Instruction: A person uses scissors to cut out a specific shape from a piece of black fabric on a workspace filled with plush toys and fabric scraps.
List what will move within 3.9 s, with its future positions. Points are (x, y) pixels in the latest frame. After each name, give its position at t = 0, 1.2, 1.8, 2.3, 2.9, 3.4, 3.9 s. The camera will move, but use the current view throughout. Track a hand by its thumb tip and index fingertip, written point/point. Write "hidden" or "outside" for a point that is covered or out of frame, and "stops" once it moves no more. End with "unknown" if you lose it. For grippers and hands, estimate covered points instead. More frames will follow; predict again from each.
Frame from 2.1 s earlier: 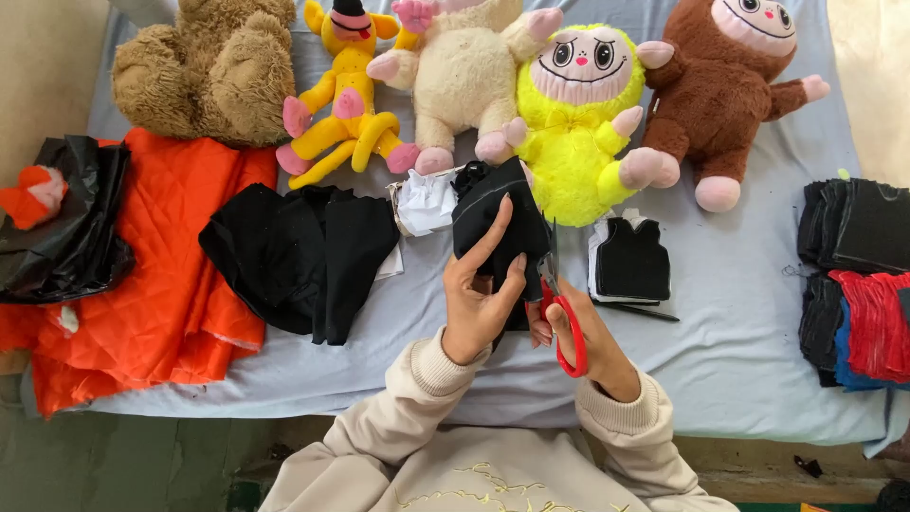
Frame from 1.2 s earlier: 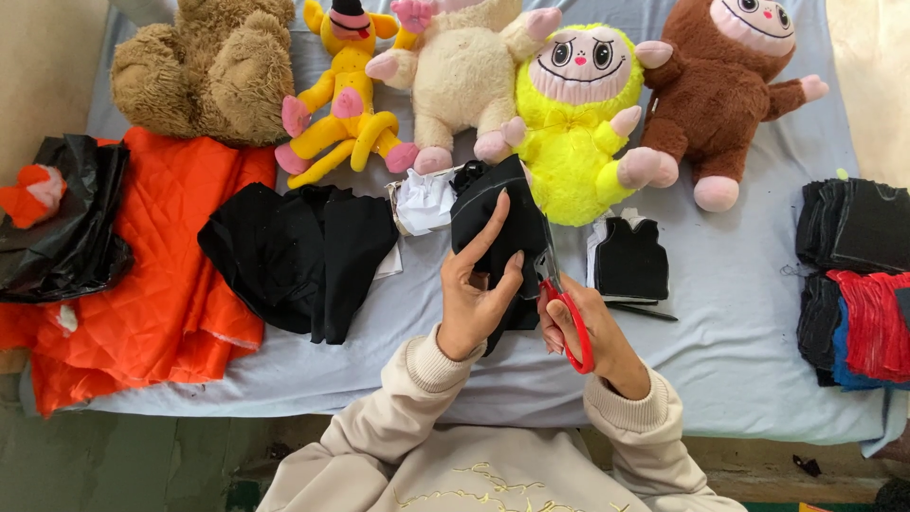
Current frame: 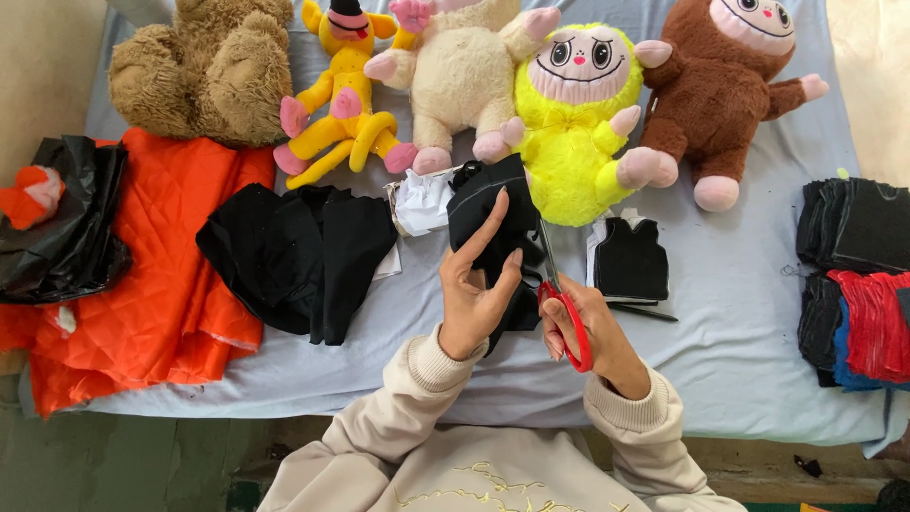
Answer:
left hand: (518, 249)/(502, 194) (533, 254)/(487, 193) (534, 259)/(491, 199) (540, 249)/(492, 183) (540, 234)/(491, 168) (537, 235)/(488, 170) (533, 236)/(493, 182)

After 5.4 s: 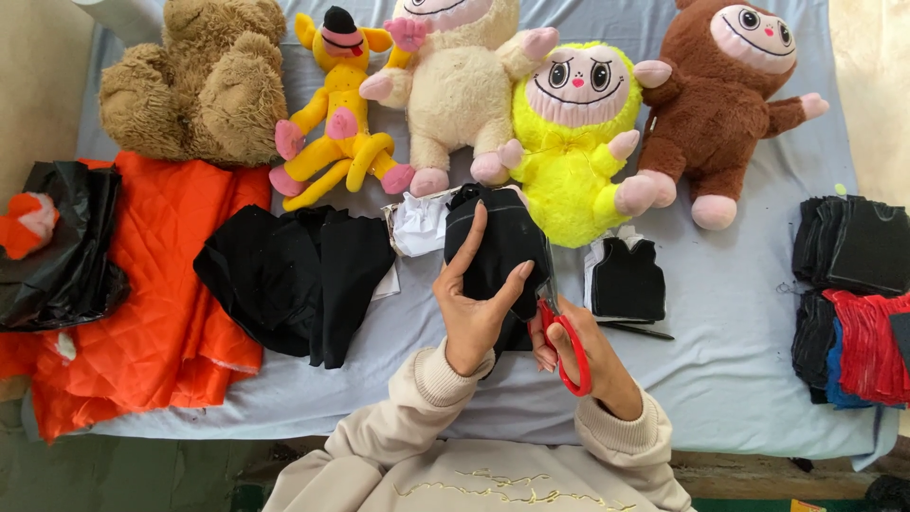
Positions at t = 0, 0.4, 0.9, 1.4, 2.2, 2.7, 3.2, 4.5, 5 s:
black fabric piece with chalk outline: (498, 250) (496, 252) (496, 252) (496, 253) (505, 255) (504, 255) (502, 254) (505, 258) (514, 264)
left hand: (532, 265)/(478, 206) (530, 265)/(478, 208) (528, 265)/(475, 209) (529, 266)/(476, 210) (537, 280)/(484, 221) (536, 278)/(482, 218) (535, 276)/(480, 217) (536, 279)/(483, 216) (548, 289)/(495, 224)
right hand: (552, 326)/(532, 339) (549, 325)/(532, 342) (545, 322)/(531, 342) (542, 322)/(531, 340) (551, 319)/(531, 331) (549, 316)/(532, 329) (548, 316)/(532, 328) (548, 318)/(527, 326) (556, 311)/(530, 318)

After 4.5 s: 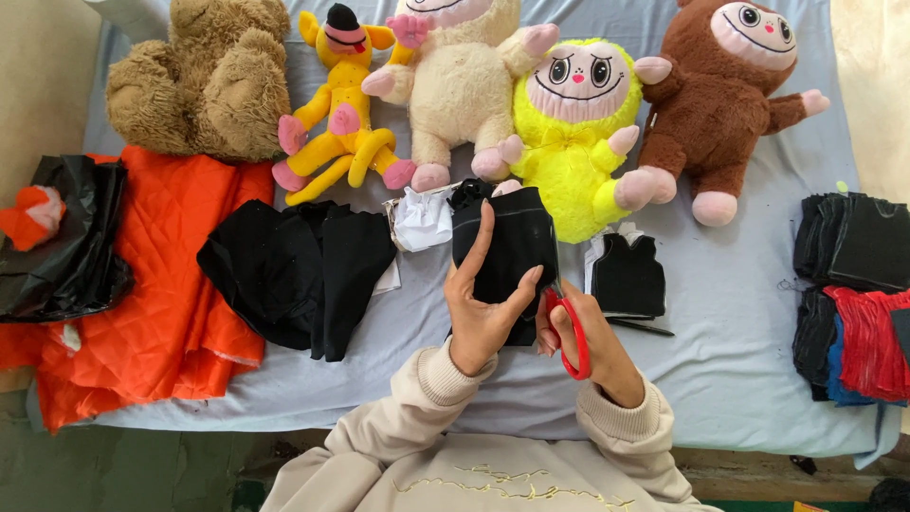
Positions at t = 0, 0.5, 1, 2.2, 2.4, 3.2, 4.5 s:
red-handled scissors: (559, 300) (566, 292) (565, 291) (559, 278) (554, 286) (557, 300) (562, 293)
black fabric piece with chalk outline: (508, 247) (517, 253) (516, 252) (524, 241) (524, 234) (513, 200) (516, 213)
left hand: (539, 268)/(486, 206) (550, 279)/(499, 214) (551, 277)/(499, 210) (478, 245)/(478, 222) (500, 241)/(502, 212) (510, 206)/(511, 179) (539, 241)/(509, 182)
right hand: (550, 309)/(530, 318) (558, 301)/(532, 310) (561, 296)/(536, 309) (555, 277)/(533, 302) (548, 288)/(528, 312) (557, 311)/(534, 332) (570, 315)/(524, 314)

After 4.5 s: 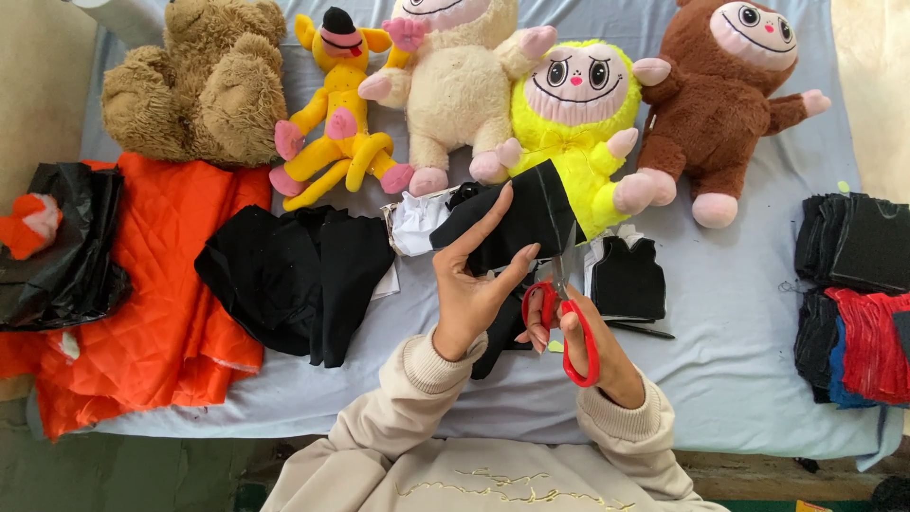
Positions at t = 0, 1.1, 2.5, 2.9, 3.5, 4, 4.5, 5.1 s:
left hand: (536, 246)/(504, 187) (535, 252)/(509, 193) (532, 251)/(500, 188) (530, 253)/(496, 190) (531, 252)/(496, 189) (528, 251)/(494, 188) (529, 257)/(503, 195) (539, 272)/(519, 208)
right hand: (568, 321)/(522, 318) (559, 318)/(538, 317) (555, 309)/(542, 319) (552, 310)/(542, 321) (555, 309)/(546, 318) (553, 307)/(545, 321) (558, 318)/(543, 316) (561, 307)/(542, 316)

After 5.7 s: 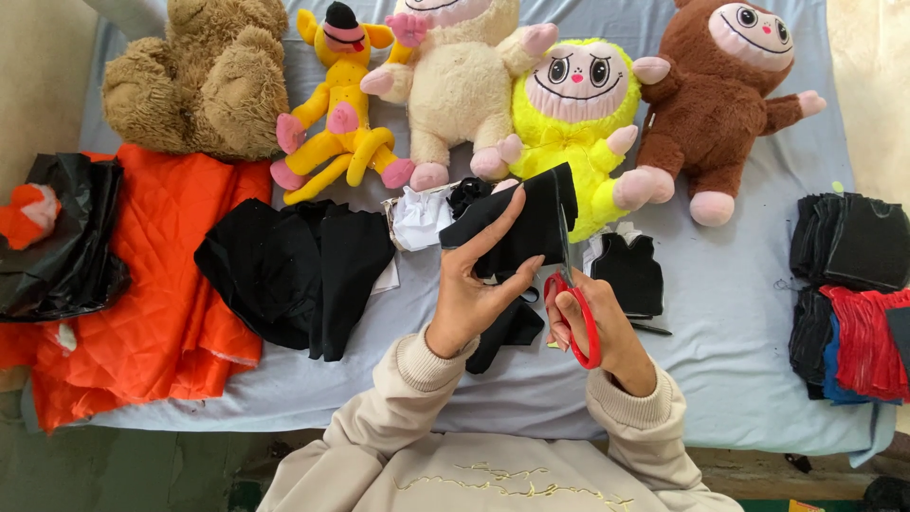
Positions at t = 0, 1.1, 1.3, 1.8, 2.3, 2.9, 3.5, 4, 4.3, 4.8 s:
black fabric piece with chalk outline: (518, 223) (515, 224) (514, 223) (525, 232) stops
left hand: (542, 257)/(520, 191) (541, 260)/(519, 195) (542, 259)/(518, 192) (545, 269)/(525, 194) (547, 279)/(531, 200) (551, 281)/(535, 203) (549, 279)/(531, 199) stops
right hand: (561, 295)/(545, 311) (554, 291)/(542, 308) (555, 290)/(542, 302) (562, 300)/(537, 295) stops

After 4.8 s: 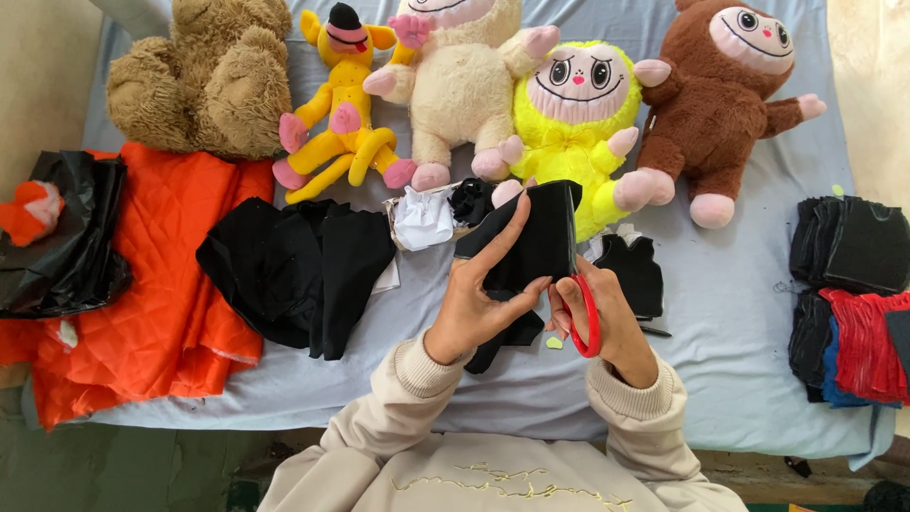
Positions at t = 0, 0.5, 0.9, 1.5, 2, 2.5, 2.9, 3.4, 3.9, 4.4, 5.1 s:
red-handled scissors: (576, 274) (577, 275) (580, 276) (578, 272) (562, 273) (506, 309) stops
black fabric piece with chalk outline: (526, 238) (527, 239) (529, 241) (531, 250) (501, 247) (488, 295) (528, 322) (625, 275) stops
left hand: (546, 276)/(527, 198) (547, 277)/(529, 196) (547, 280)/(532, 201) (547, 288)/(541, 209) (526, 283)/(512, 208) (503, 302)/(502, 236) (527, 321)/(515, 239) (568, 318)/(582, 285) (579, 327)/(603, 280) (579, 324)/(596, 290) (465, 246)/(467, 233)
right hand: (558, 280)/(543, 291) (567, 280)/(550, 288) (561, 283)/(542, 285) (565, 277)/(545, 288) (549, 276)/(545, 291) (522, 314)/(525, 313) (541, 332)/(543, 312) (642, 286)/(645, 257) (641, 287)/(639, 255) (634, 272)/(661, 245) (525, 315)/(533, 293)

